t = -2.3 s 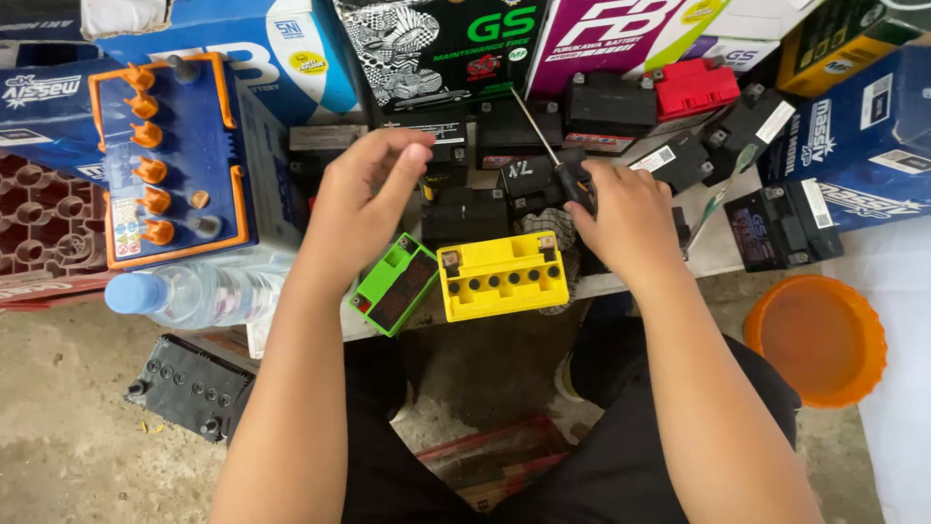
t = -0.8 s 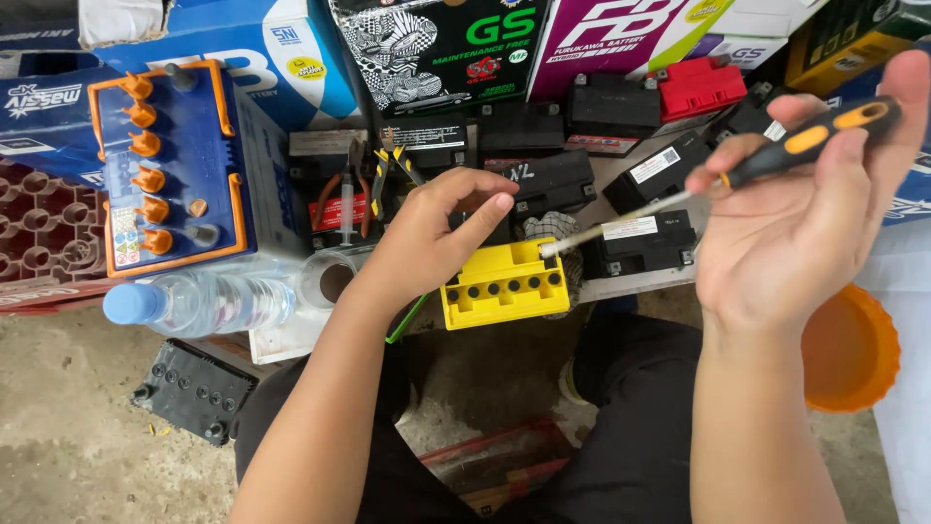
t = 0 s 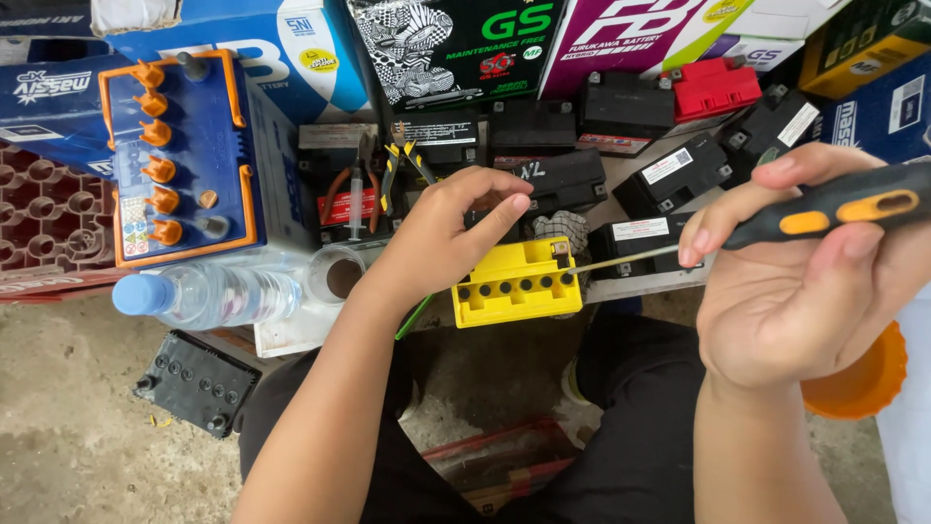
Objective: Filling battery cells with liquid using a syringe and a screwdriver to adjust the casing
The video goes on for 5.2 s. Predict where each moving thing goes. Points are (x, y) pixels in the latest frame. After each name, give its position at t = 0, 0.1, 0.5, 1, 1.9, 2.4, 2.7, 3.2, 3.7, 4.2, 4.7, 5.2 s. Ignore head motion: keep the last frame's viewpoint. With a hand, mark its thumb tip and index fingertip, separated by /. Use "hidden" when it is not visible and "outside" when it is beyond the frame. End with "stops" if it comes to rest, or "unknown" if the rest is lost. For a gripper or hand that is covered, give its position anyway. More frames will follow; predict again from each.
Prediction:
black and orange screwdriver: (735, 237) (735, 240) (734, 245) (683, 225) (698, 171) (715, 165) (719, 178) (682, 194) (680, 170) (690, 172) (703, 180) (688, 196)
left hand: (522, 203)/(529, 195) (522, 202)/(529, 194) (524, 202)/(530, 196) (528, 208)/(533, 193) (540, 231)/(548, 210) (539, 234)/(546, 234) stops
right hand: (860, 230)/(848, 173) (862, 235)/(845, 190) (852, 249)/(837, 200) (740, 215)/(776, 139) (827, 91)/(812, 18) (861, 80)/(819, 35) (873, 104)/(845, 48) (770, 147)/(757, 93) (785, 84)/(787, 7) (808, 89)/(847, 8) (829, 105)/(828, 36) (806, 123)/(782, 86)

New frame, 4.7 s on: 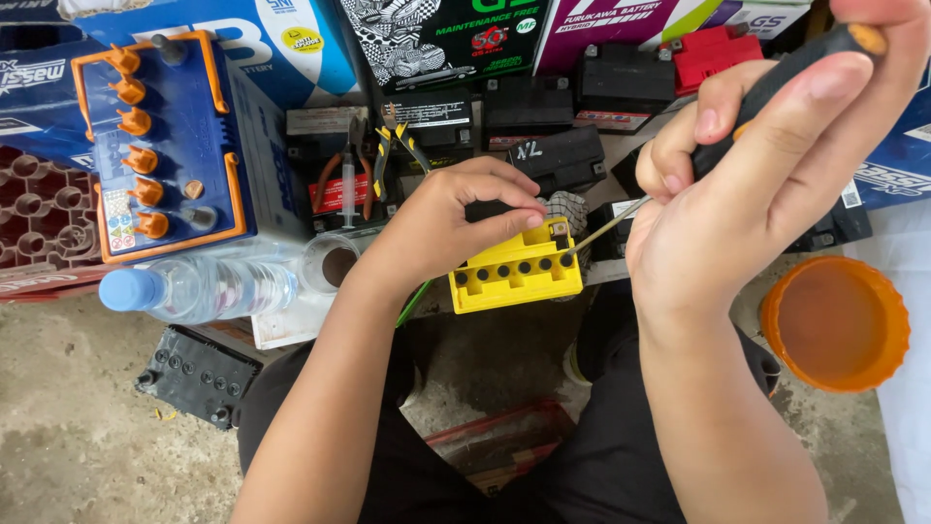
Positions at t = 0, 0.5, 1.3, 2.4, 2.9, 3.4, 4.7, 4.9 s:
black and orange screwdriver: (706, 160) (690, 179) (696, 266) (644, 390) (545, 409) (522, 414) (513, 401) (519, 403)
left hand: (539, 220)/(545, 218) (539, 221)/(546, 216) (537, 219)/(544, 219) (537, 221)/(547, 213) (543, 226)/(553, 214) (551, 230)/(561, 221) (570, 276)/(593, 266) (568, 272)/(589, 268)
right hand: (844, 75)/outside (821, 95)/(793, 55) (695, 277)/(813, 196) (614, 420)/(657, 377) (485, 471)/(488, 472) outside/(451, 483) outside/(448, 474) outside/(455, 478)

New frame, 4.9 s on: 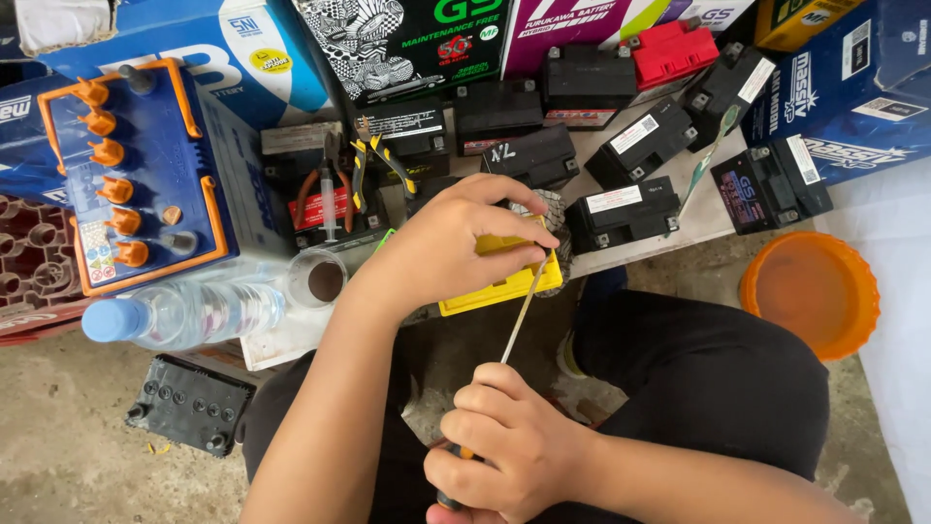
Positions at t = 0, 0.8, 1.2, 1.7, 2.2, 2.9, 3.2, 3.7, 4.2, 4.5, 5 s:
black and orange screwdriver: (498, 381) (663, 281) (664, 228) (679, 219) (680, 217) (679, 218) (657, 218) (650, 201) (601, 184) (613, 184) (643, 180)
small black rubber cell cap: (521, 255) (521, 255) (521, 255) (521, 255) (521, 255) (520, 255) (521, 252) (509, 237) (444, 220) hidden hidden
left hand: (537, 253)/(556, 247) (399, 240)/(409, 229) (387, 276)/(405, 269) (390, 264)/(403, 241) (486, 236)/(497, 217) (508, 262)/(522, 250) (513, 262)/(521, 260) (506, 240)/(510, 235) (439, 227)/(438, 211) (357, 251)/(377, 211) (358, 281)/(396, 233)
right hand: (434, 516)/(441, 461) (838, 369)/(780, 345) (815, 193)/(772, 179) (830, 165)/(794, 164) (849, 165)/(772, 175) (803, 158)/(755, 185) (755, 160)/(725, 186) (760, 139)/(729, 167) (723, 112)/(683, 146) (734, 99)/(681, 133) (773, 92)/(725, 130)

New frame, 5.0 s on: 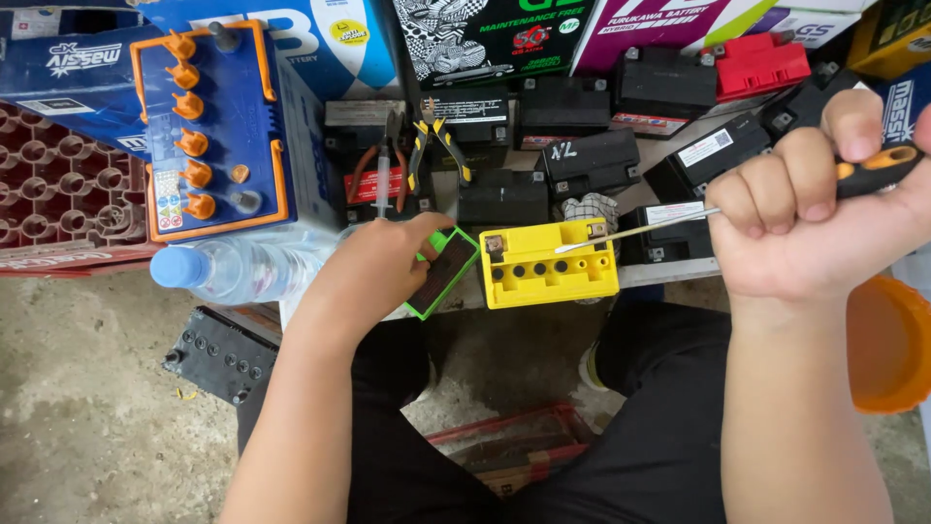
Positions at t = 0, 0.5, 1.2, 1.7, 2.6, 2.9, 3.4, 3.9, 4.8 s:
black and orange screwdriver: (739, 204) (756, 213) (769, 223) (755, 227) (770, 252) (755, 268) (746, 292) (748, 307) (731, 296)
left hand: (405, 266)/(449, 223) (406, 265)/(451, 220) (533, 242)/(547, 219) (549, 238)/(561, 223) (552, 268)/(569, 250) (551, 270)/(569, 264) (546, 265)/(568, 262) stops
right hand: (920, 125)/(847, 161) outside/(867, 169) outside/(877, 178) outside/(862, 192) outside/(866, 226) outside/(856, 253) (916, 273)/(846, 291) (908, 314)/(863, 321) (853, 294)/(837, 301)

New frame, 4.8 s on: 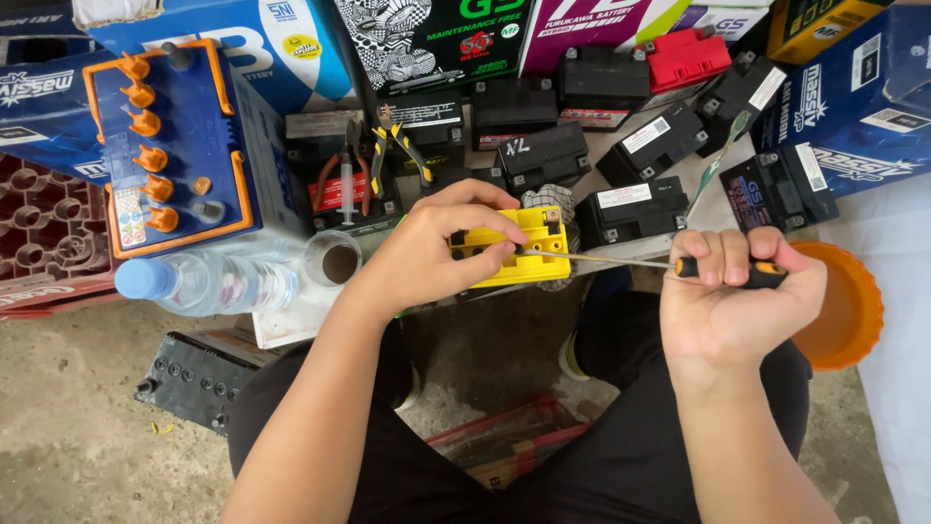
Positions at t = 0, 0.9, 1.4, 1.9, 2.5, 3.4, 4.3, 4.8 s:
black and orange screwdriver: (675, 266) (680, 252) (678, 253) (674, 251) (666, 249) (654, 229) (645, 233) (646, 235)
small black rubber cell cap: (518, 249) (518, 249) (518, 249) (513, 254) (516, 248) (489, 222) hidden hidden
left hand: (508, 248)/(524, 242) (509, 256)/(518, 244) (512, 260)/(516, 246) (508, 257)/(514, 254) (510, 249)/(518, 246) (485, 233)/(496, 221) (358, 278)/(403, 222) (360, 284)/(406, 220)
right hand: (774, 252)/(762, 260) (785, 237)/(775, 242) (781, 230)/(768, 240) (780, 223)/(766, 233) (764, 222)/(753, 235) (742, 200)/(738, 212) (744, 191)/(735, 207) (745, 193)/(733, 205)

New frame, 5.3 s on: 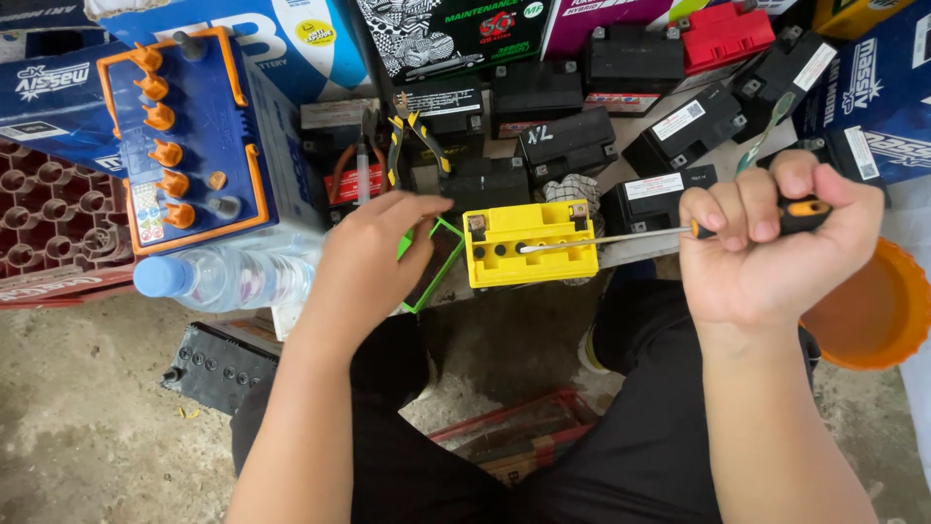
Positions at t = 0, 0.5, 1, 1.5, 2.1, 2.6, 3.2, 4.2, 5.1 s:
black and orange screwdriver: (689, 230) (696, 242) (689, 247) (689, 271) (681, 288) (681, 280) (688, 266) (675, 245) (669, 242)
left hand: (420, 232)/(449, 206) (504, 227)/(520, 200) (502, 227)/(520, 201) (516, 270)/(520, 247) (517, 283)/(513, 233) (517, 283)/(514, 235) (520, 284)/(519, 234) (502, 251)/(511, 234) (501, 256)/(510, 244)
right hand: (815, 178)/(791, 193) (848, 201)/(807, 223) (838, 214)/(800, 226) (839, 249)/(790, 270) (732, 300)/(692, 292) (741, 280)/(701, 286) (755, 267)/(722, 275) (747, 234)/(718, 245) (736, 224)/(712, 238)

